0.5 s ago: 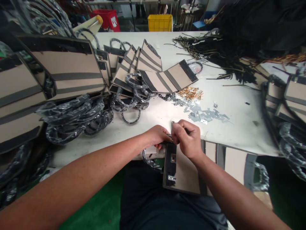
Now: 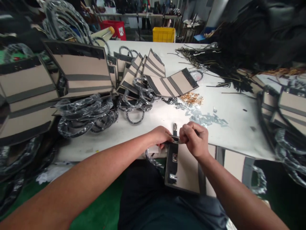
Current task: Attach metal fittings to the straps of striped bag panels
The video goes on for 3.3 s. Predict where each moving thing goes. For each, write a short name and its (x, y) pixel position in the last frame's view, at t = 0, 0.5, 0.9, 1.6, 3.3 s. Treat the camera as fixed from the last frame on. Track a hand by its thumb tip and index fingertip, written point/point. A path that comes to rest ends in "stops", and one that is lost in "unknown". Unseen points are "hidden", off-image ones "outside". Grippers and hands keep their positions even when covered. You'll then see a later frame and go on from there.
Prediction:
striped bag panel with handles: (207, 170) (207, 169) (207, 169) (205, 166) outside
wooden-handled hand tool: (187, 135) (178, 132) (182, 137) (185, 135) (250, 126)
left hand: (174, 141)/(172, 142) (174, 141)/(170, 142) (172, 140)/(171, 143) (171, 138)/(170, 143) (163, 89)/(166, 95)
right hand: (185, 124)/(189, 138) (167, 127)/(173, 139) (183, 123)/(187, 136) (184, 127)/(188, 139) (227, 105)/(223, 110)

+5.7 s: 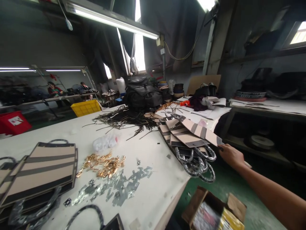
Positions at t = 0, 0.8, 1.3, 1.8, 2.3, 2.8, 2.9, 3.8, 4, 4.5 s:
striped bag panel with handles: (201, 131) (193, 138) (188, 133) (187, 134) (190, 136) stops
wooden-handled hand tool: (245, 164) (223, 162) (213, 153) (199, 194) outside hidden hidden hidden hidden hidden
right hand: (221, 149)/(219, 146) (189, 169)/(186, 152) (188, 155)/(182, 145) (184, 158)/(179, 148) outside unknown

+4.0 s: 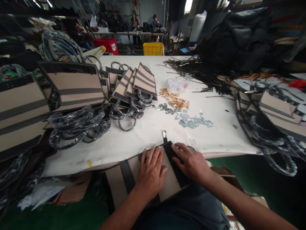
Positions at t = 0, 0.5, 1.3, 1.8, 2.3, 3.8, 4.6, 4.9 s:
left hand: (166, 165)/(165, 150) (167, 162)/(166, 146) (164, 164)/(166, 149) (164, 163)/(166, 148) (164, 163)/(166, 148) (166, 163)/(165, 149) (165, 152)/(167, 149) (165, 150)/(168, 149)
right hand: (175, 156)/(171, 146) (175, 155)/(169, 145) (175, 156)/(169, 145) (174, 155)/(168, 144) (184, 132)/(181, 126) (170, 149)/(170, 150) (170, 149)/(170, 149) (177, 142)/(176, 141)

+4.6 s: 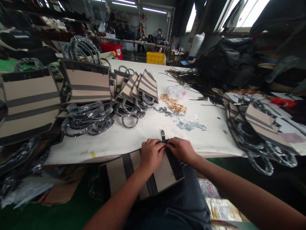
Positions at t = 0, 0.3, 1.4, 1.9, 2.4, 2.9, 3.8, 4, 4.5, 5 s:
square metal backing plate: hidden hidden (176, 152) (174, 158) (175, 157) (176, 155) (173, 155) stops
right hand: (168, 145)/(168, 146) (175, 139)/(174, 139) (180, 153)/(174, 152) (175, 157)/(176, 159) (176, 156)/(178, 161) (178, 156)/(175, 151) (173, 154)/(172, 156) (172, 154)/(171, 155) (172, 155)/(172, 154) (176, 148)/(175, 146)

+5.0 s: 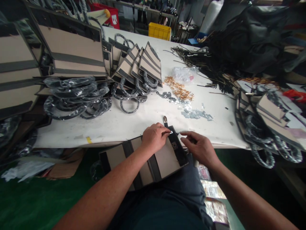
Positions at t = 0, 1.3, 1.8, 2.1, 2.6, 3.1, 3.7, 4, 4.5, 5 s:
striped bag panel with handles: (143, 161) (148, 161) (150, 165) (150, 164) (151, 163) (151, 167) (151, 164) (153, 160) (150, 162) (149, 162)
wooden-handled hand tool: hidden (180, 117) (181, 119) (172, 123) (175, 122) (176, 126) (178, 125) (181, 125) stops
left hand: (168, 133)/(170, 132) (165, 132)/(167, 128) (165, 133)/(160, 135) unknown
right hand: (182, 138)/(180, 135) (171, 110)/(173, 121) (175, 109)/(178, 122) (161, 117)/(168, 129) (180, 108)/(181, 121) (178, 111)/(179, 125) (179, 110)/(181, 122) stops

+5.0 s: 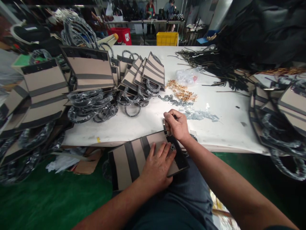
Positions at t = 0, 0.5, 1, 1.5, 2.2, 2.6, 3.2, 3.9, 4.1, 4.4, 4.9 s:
striped bag panel with handles: (146, 162) (146, 158) (146, 160) (144, 160) (143, 160) (144, 160) (139, 162) (115, 215) (144, 205) (156, 163) (164, 149)
wooden-handled hand tool: (171, 124) (180, 136) (180, 137) (173, 138) (165, 146) (163, 142) (213, 161) (201, 164) (198, 164) (195, 165) (195, 151)
left hand: (174, 176)/(176, 152) (174, 174)/(176, 150) (175, 174)/(176, 150) (173, 174)/(175, 150) (172, 174)/(174, 150) (172, 176)/(174, 152) (163, 170)/(169, 153) (39, 206)/(79, 156) (98, 188)/(107, 152) (132, 137)/(131, 125) (164, 145)/(165, 130)
right hand: (165, 112)/(169, 122) (185, 119)/(188, 129) (189, 118)/(191, 127) (170, 125)/(172, 136) (155, 141)/(162, 149) (165, 130)/(171, 142) (228, 142)/(225, 159) (192, 145)/(188, 164) (198, 131)/(203, 159) (185, 123)/(188, 141) (176, 126)/(180, 135)

